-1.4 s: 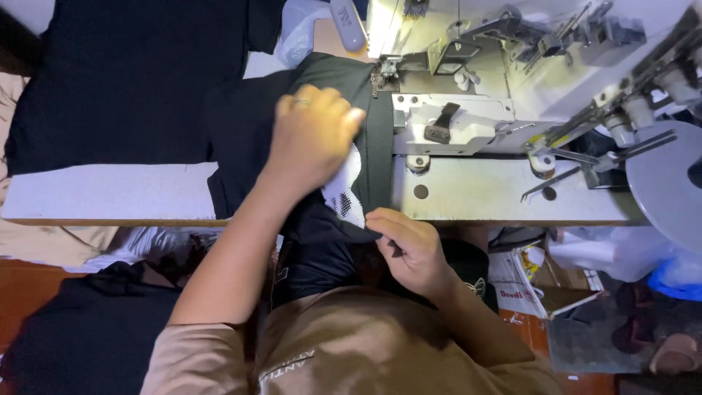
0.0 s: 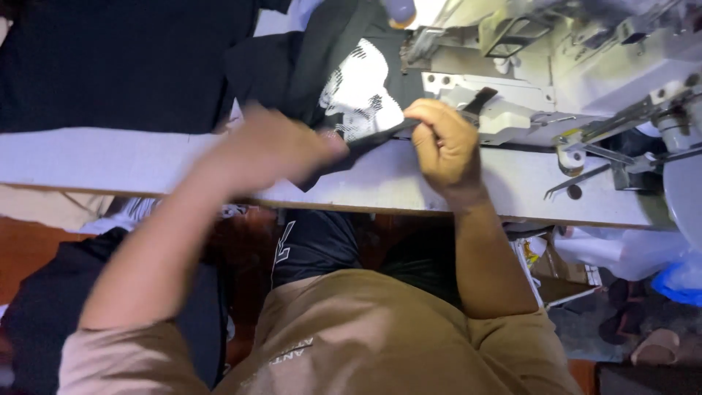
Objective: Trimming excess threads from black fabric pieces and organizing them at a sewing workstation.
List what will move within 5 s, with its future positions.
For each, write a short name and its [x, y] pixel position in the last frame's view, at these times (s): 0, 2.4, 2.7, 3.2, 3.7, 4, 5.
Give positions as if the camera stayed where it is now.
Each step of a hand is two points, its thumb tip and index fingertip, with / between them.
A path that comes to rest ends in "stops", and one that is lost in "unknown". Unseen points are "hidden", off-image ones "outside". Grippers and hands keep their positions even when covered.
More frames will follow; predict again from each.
black T-shirt with white print: [324, 93] [321, 109] [334, 116] [341, 136] [346, 100] [317, 88] [300, 90]
left hand: [334, 165]/[308, 169] [369, 53]/[343, 63] [400, 211]/[397, 217] [372, 66]/[349, 84] [341, 13]/[338, 7] [249, 52]/[249, 57] [223, 65]/[221, 51]
right hand: [413, 119]/[402, 115] [414, 88]/[412, 95] [399, 211]/[395, 200] [402, 209]/[385, 200] [417, 126]/[402, 119] [414, 108]/[399, 101] [405, 102]/[395, 85]

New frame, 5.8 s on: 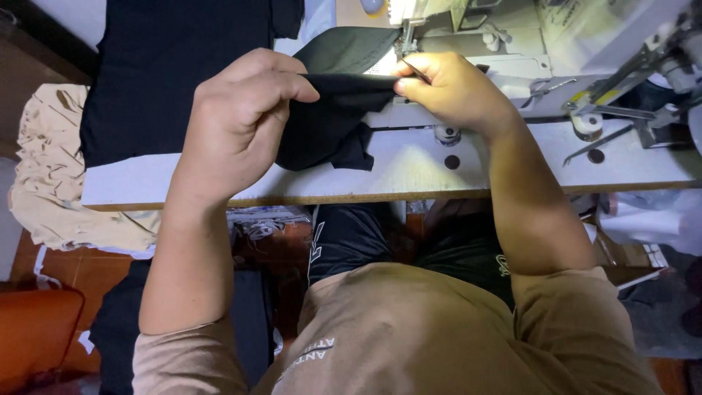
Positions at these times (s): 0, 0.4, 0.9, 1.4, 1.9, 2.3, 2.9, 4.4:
black T-shirt with white print: [335, 104] [347, 94] [361, 149] [367, 131] [362, 93] [337, 91] [325, 93] [318, 104]
left hand: [280, 84]/[312, 97] [339, 158]/[370, 169] [378, 86]/[366, 95] [372, 74]/[360, 86] [345, 36]/[355, 17] [272, 48]/[285, 32] [282, 94]/[307, 90] [261, 83]/[261, 84]
right hand: [400, 87]/[394, 96] [392, 151]/[384, 150] [396, 237]/[387, 238] [410, 209]/[403, 208] [405, 145]/[399, 142] [406, 117]/[397, 112] [397, 105]/[388, 105] [405, 103]/[402, 111]

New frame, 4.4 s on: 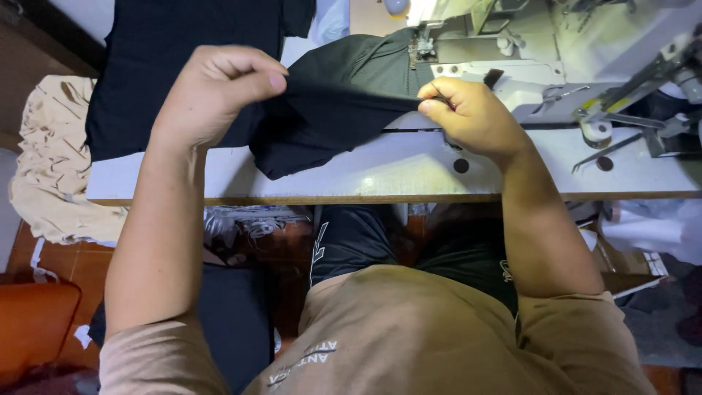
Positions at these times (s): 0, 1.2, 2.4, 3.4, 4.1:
black T-shirt with white print: [340, 104] [374, 144] [324, 61] [368, 151] [379, 114]
left hand: [285, 81]/[285, 82] [390, 77]/[365, 85] outside/[222, 10] [388, 84]/[375, 101] [392, 28]/[383, 34]
right hand: [426, 106]/[423, 113] [419, 233]/[427, 245] [417, 87]/[408, 81] [421, 204]/[416, 201] [428, 146]/[423, 144]

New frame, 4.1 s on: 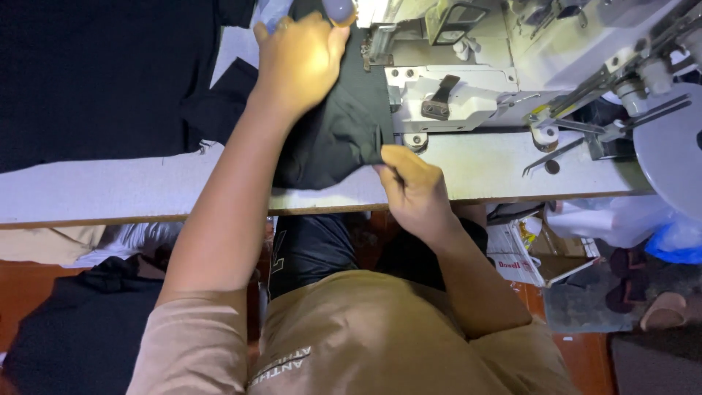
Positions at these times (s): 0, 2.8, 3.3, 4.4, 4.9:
black T-shirt with white print: [329, 126] [252, 69] [282, 138] [372, 165] [278, 204]
red-handled thread snips: hidden hidden [328, 98] [438, 169] [496, 215]
left hand: [340, 30]/[331, 34] [284, 15]/[289, 15] [250, 122]/[259, 117] [317, 191]/[313, 193] outside
right hand: [382, 165]/[377, 164] [553, 138]/[538, 128] [329, 107]/[333, 96] [429, 173]/[425, 164] [478, 183]/[487, 173]

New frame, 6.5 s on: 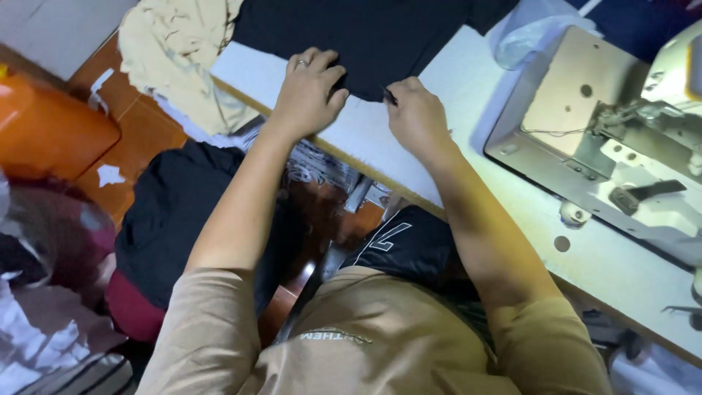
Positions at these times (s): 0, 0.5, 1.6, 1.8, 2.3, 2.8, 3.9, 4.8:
black T-shirt with white print: [356, 38] [357, 28] [479, 205] [508, 238] [541, 249] [489, 255] [493, 284] [468, 316]
red-handled thread snips: [392, 99] [422, 52] [572, 218] [602, 252] [588, 262] [554, 264] [574, 294] [520, 369]
left hand: [345, 90]/[343, 71] [350, 67]/[342, 65] [604, 217]/[592, 219] [615, 216]/[592, 213] [591, 246]/[571, 245] [528, 234]/[532, 238] [487, 251]/[487, 261] [439, 314]/[433, 324]
right hand: [390, 100]/[388, 93] [407, 46]/[401, 55] [625, 214]/[628, 209] [579, 237]/[582, 219] [562, 244]/[570, 263] [543, 245]/[542, 237] [553, 289]/[541, 288] [504, 359]/[491, 351]

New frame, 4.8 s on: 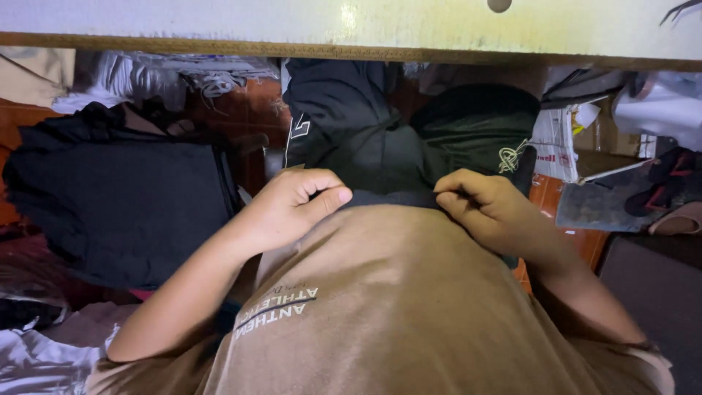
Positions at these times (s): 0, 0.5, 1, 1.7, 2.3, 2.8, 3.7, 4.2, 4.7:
black T-shirt with white print: [389, 170] [394, 173] [393, 176] outside outside outside outside outside outside
red-handled thread snips: [466, 200] [471, 203] [472, 219] [471, 12] outside outside outside [425, 106] [420, 125]
left hand: [349, 190]/[348, 203] [351, 188]/[348, 201] [331, 220]/[352, 206] outside outside outside [331, 59]/[325, 36] [368, 145]/[376, 127] [371, 151]/[371, 128]
right hand: [445, 198]/[430, 195] [450, 198]/[441, 193] [462, 224]/[442, 210] outside outside outside outside [401, 67]/[417, 88] [395, 101]/[392, 99]

